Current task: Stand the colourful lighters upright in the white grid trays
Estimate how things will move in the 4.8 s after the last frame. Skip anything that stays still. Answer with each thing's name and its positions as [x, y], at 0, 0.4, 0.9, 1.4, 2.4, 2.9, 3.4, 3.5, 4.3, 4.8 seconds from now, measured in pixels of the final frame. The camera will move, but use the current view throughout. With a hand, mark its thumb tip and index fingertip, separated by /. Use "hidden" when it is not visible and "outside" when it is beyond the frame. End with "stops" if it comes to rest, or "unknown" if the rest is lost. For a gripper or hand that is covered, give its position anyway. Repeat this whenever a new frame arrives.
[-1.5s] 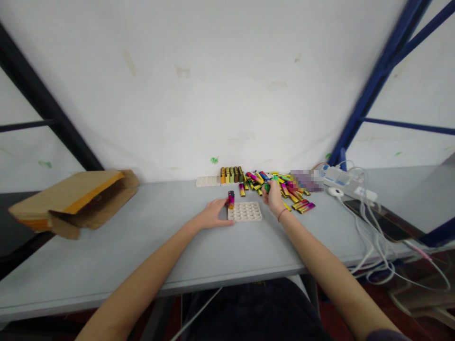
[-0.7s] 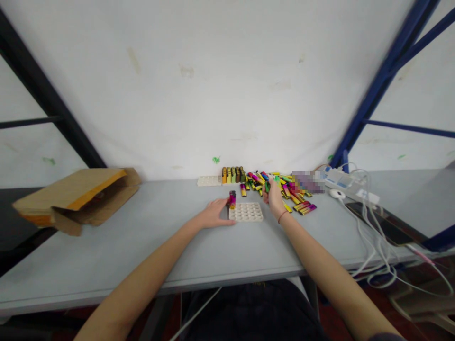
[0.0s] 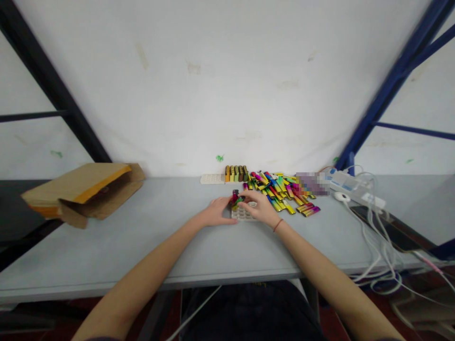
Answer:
magenta and yellow lighter: [245, 187] [245, 187] [246, 189] [247, 189] [256, 187] [260, 191] [263, 191] [263, 191] [259, 191] [257, 192]
right hand: [239, 204]/[237, 197] [237, 206]/[234, 199] [246, 190]/[246, 190] [247, 191]/[248, 191] [257, 179]/[253, 189] [260, 180]/[259, 193] [264, 179]/[262, 193] [263, 179]/[262, 192] [261, 178]/[259, 194] [258, 180]/[256, 195]

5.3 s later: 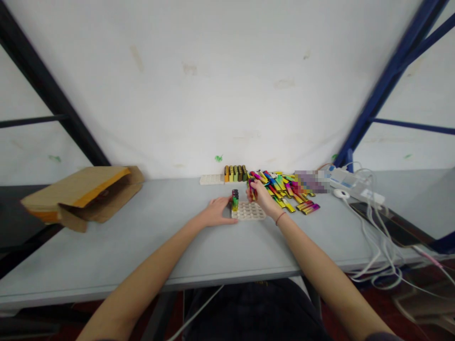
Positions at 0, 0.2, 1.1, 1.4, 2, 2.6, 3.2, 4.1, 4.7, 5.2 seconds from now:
magenta and yellow lighter: [252, 191] [249, 192] [234, 204] stops
magenta and orange lighter: [311, 208] [311, 208] [311, 208] [311, 208] [311, 208] [310, 196] [275, 174] [263, 188] [263, 191] [239, 195]
right hand: [250, 181]/[252, 189] [245, 187]/[247, 191] [233, 210]/[240, 204] [253, 190]/[258, 193] [299, 200]/[309, 200] [307, 199]/[309, 196] [272, 176]/[274, 172] [264, 177]/[263, 190] [264, 180]/[263, 192] [239, 197]/[240, 195]

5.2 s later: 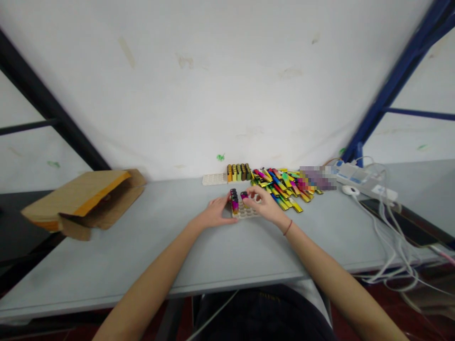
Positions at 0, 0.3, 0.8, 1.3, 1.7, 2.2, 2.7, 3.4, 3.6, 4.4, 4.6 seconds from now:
magenta and orange lighter: [245, 197] [237, 206] [235, 210] stops
magenta and yellow lighter: hidden hidden hidden [259, 173] [259, 174] [262, 187] [267, 192] [260, 190] [255, 191] [241, 196] [240, 197]
right hand: [245, 200]/[246, 196] [241, 209]/[240, 206] [252, 192]/[254, 196] [264, 177]/[266, 175] [260, 177]/[257, 178] [262, 178]/[258, 188] [266, 183]/[266, 194] [260, 182]/[259, 191] [253, 188]/[253, 189] [241, 199]/[240, 194] [250, 194]/[248, 187]

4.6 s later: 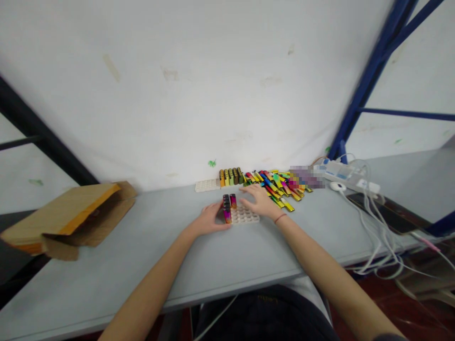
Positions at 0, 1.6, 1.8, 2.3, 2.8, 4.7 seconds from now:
blue and yellow lighter: hidden hidden [269, 190] [265, 191] [256, 188] [234, 204]

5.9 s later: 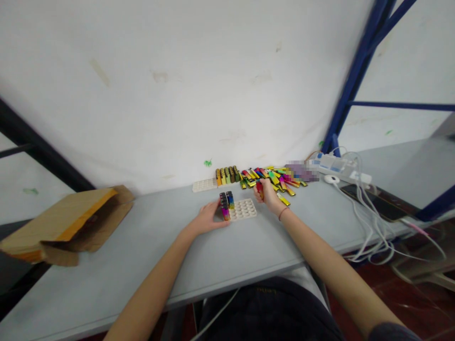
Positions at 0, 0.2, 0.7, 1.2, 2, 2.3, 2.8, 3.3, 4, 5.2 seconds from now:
red and yellow lighter: [260, 190] [260, 191] [256, 193] [251, 191] [233, 203] stops
magenta and orange lighter: hidden hidden hidden hidden hidden hidden [285, 181] [267, 178] [257, 192] [253, 191]
right hand: [259, 178]/[259, 192] [258, 184]/[260, 193] [254, 185]/[255, 195] [249, 185]/[247, 185] [233, 205]/[231, 196] [247, 189]/[243, 188] [283, 180]/[284, 184] [261, 178]/[261, 177] [255, 184]/[256, 195] [250, 184]/[251, 193]

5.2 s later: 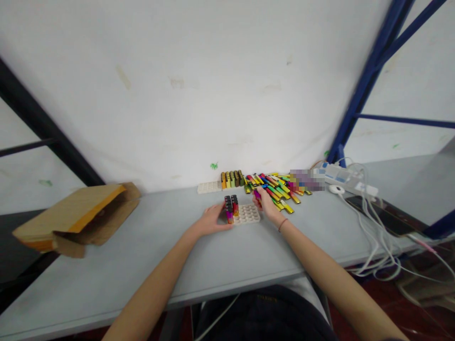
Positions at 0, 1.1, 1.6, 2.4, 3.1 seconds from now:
magenta and orange lighter: [257, 196] [237, 210] stops
right hand: [255, 188]/[256, 197] [236, 215]/[240, 208] [269, 193]/[270, 192] [262, 185]/[266, 192] [269, 189]/[270, 195]

